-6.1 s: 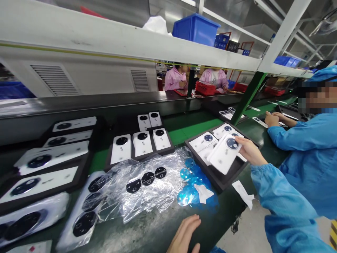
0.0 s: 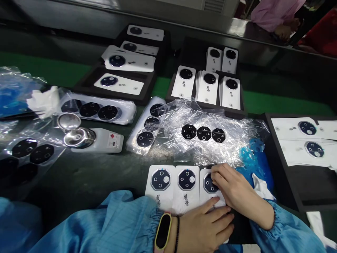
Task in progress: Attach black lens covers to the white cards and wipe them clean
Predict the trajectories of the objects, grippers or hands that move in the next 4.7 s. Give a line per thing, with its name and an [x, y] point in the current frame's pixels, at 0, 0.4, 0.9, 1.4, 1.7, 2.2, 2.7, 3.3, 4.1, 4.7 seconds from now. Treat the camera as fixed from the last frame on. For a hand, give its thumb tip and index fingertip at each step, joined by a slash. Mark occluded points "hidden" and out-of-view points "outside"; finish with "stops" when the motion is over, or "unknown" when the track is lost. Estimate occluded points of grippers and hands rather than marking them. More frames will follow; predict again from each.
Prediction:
left hand: [226, 244]/[233, 225] [224, 245]/[232, 224] [224, 245]/[233, 225] [161, 218]/[182, 200] [30, 173]/[45, 160] [46, 173]/[56, 157] [201, 226]/[220, 219] [226, 247]/[233, 226] stops
right hand: [217, 177]/[209, 181] [219, 181]/[210, 187] [216, 175]/[208, 172] [215, 174]/[210, 179] [216, 183]/[214, 192] [216, 176]/[208, 175] [216, 179]/[211, 188] [216, 177]/[216, 186] [220, 178]/[210, 189] [223, 178]/[221, 190]

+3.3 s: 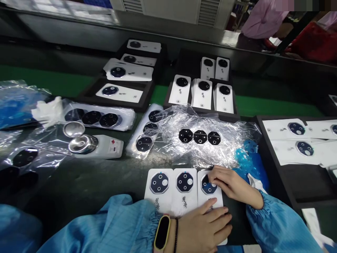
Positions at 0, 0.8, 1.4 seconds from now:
right hand: [211, 178]/[212, 186] [215, 178]/[206, 189] [218, 179]/[217, 189]

